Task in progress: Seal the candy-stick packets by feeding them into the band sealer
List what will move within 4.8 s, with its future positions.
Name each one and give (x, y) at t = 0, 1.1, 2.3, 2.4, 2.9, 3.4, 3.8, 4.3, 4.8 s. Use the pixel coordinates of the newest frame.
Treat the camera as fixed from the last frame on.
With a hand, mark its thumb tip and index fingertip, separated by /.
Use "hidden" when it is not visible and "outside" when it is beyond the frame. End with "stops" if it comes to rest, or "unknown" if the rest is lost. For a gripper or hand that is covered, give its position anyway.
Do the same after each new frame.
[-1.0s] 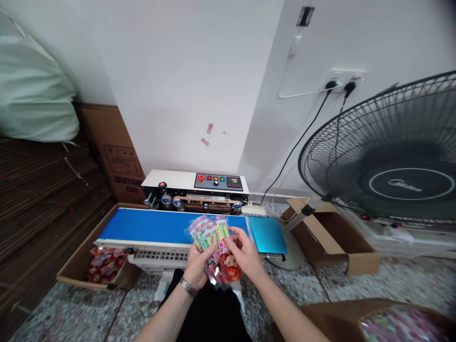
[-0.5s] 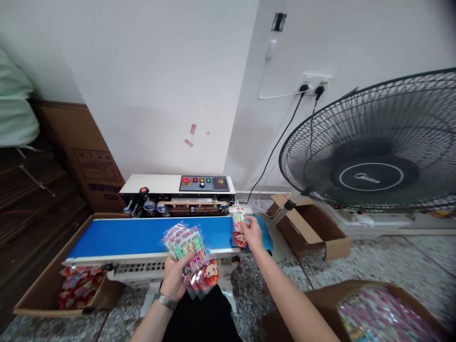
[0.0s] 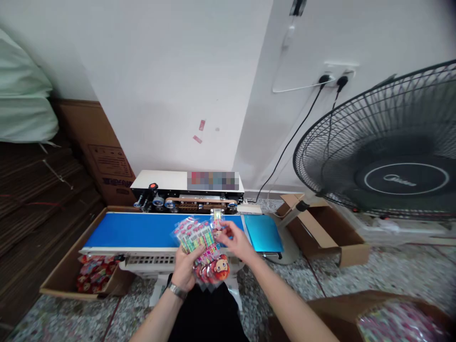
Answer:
candy-stick packet: hidden hidden (225, 241) (237, 229) (223, 226) (179, 227) (179, 227) hidden hidden
candy-stick packet: hidden hidden hidden hidden hidden (215, 247) (244, 226) (218, 221) (218, 221)
right hand: (221, 232)/(221, 224) (214, 246)/(215, 236) (225, 235)/(225, 228) (236, 225)/(238, 221) (228, 224)/(230, 214) (217, 240)/(217, 231) (249, 221)/(251, 217) (220, 230)/(219, 224) (250, 217)/(248, 219)

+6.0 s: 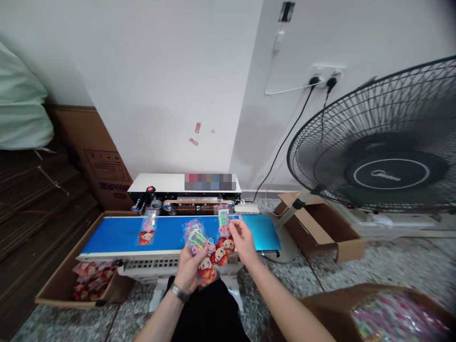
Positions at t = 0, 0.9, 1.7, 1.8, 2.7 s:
candy-stick packet: (225, 231) (125, 228) (125, 228) (125, 228) hidden
candy-stick packet: hidden (220, 250) (212, 221) stops
right hand: (231, 224)/(229, 224) (214, 246)/(213, 233) (216, 237)/(216, 223) (212, 244)/(211, 232) (216, 240)/(216, 229)

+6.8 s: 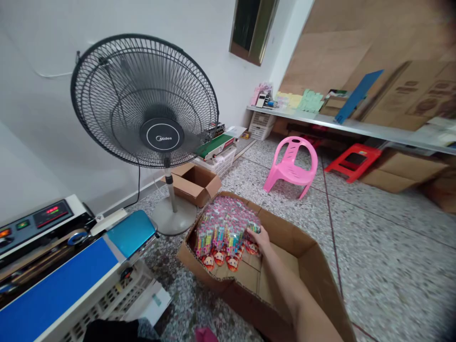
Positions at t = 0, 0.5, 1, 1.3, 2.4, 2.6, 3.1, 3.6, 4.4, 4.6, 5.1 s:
bunch of candy-stick packets: hidden (258, 236) (221, 230) (80, 306) outside outside outside outside outside outside outside
candy-stick packet: hidden hidden hidden hidden (104, 251) (107, 244) outside outside hidden hidden hidden
candy-stick packet: hidden hidden hidden hidden hidden hidden hidden (98, 248) outside stops
candy-stick packet: hidden hidden hidden hidden hidden hidden hidden hidden (102, 245) (74, 268) outside

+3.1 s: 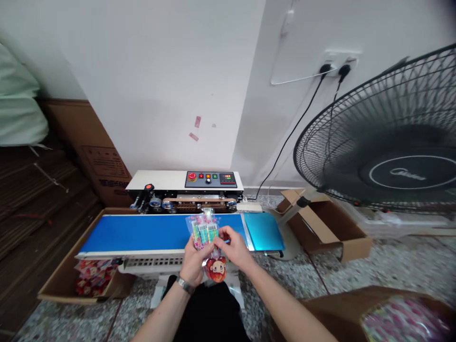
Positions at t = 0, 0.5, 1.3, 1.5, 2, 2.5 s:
candy-stick packet: hidden (245, 223) (176, 226) (176, 226) (176, 226) hidden
candy-stick packet: hidden hidden (247, 223) (230, 225) (186, 225) (186, 225)
candy-stick packet: hidden hidden hidden hidden (244, 226) (225, 224)
left hand: (214, 243)/(206, 231) (208, 241)/(205, 237) (208, 238)/(206, 234) (210, 239)/(206, 233) (208, 236)/(209, 232) (209, 234)/(210, 231)
right hand: (218, 237)/(218, 235) (248, 212)/(246, 214) (250, 212)/(248, 214) (234, 213)/(234, 210) (246, 217)/(245, 219) (234, 217)/(234, 212)

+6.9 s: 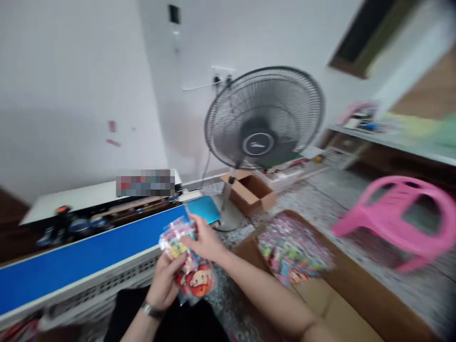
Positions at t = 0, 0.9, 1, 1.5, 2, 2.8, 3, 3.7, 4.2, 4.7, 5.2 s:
bunch of candy-stick packets: (187, 256) (146, 248) (149, 245) (143, 246) (148, 240) (147, 241) (150, 241) (146, 244) (153, 242) (148, 247) (152, 243)
candy-stick packet: hidden hidden hidden (188, 213) (151, 213) (151, 213) (151, 213) hidden hidden hidden hidden
candy-stick packet: hidden hidden hidden hidden hidden hidden hidden (177, 213) (127, 228) stops
left hand: (185, 256)/(182, 242) (142, 242)/(138, 236) (143, 240)/(140, 235) (142, 241)/(139, 236) (146, 233)/(142, 228) (148, 234)/(145, 229) (151, 233)/(147, 227) (148, 237)/(144, 232) (153, 237)/(151, 230) (150, 240)/(149, 235) (152, 236)/(149, 228)
right hand: (182, 244)/(189, 221) (170, 215)/(173, 215) (164, 223)/(166, 220) (189, 203)/(190, 205) (159, 224)/(159, 222) (160, 219)/(161, 217) (158, 223)/(159, 228) (181, 201)/(181, 203) (162, 218)/(162, 222) unknown

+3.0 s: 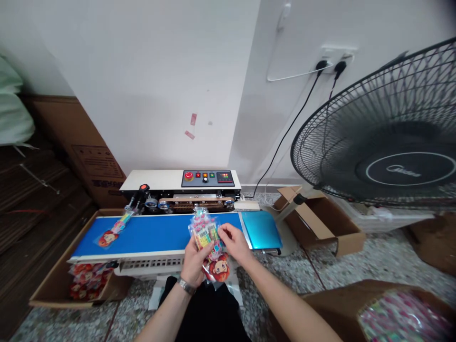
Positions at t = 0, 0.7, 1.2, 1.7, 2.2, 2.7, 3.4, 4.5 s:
bunch of candy-stick packets: (210, 248) (205, 249) (212, 250) (207, 254) (211, 251) (208, 256) (208, 257) (205, 254)
candy-stick packet: hidden (234, 221) (191, 225) (191, 225) (191, 225) hidden hidden hidden
candy-stick packet: hidden hidden hidden hidden hidden (241, 223) (176, 226) hidden
left hand: (214, 242)/(208, 230) (210, 244)/(204, 234) (215, 246)/(211, 235) (211, 247)/(208, 238) (214, 245)/(209, 232) (210, 246)/(208, 238) (209, 244)/(207, 240) (205, 238)/(207, 235)
right hand: (220, 231)/(218, 234) (240, 209)/(238, 210) (224, 226)/(222, 228) unknown

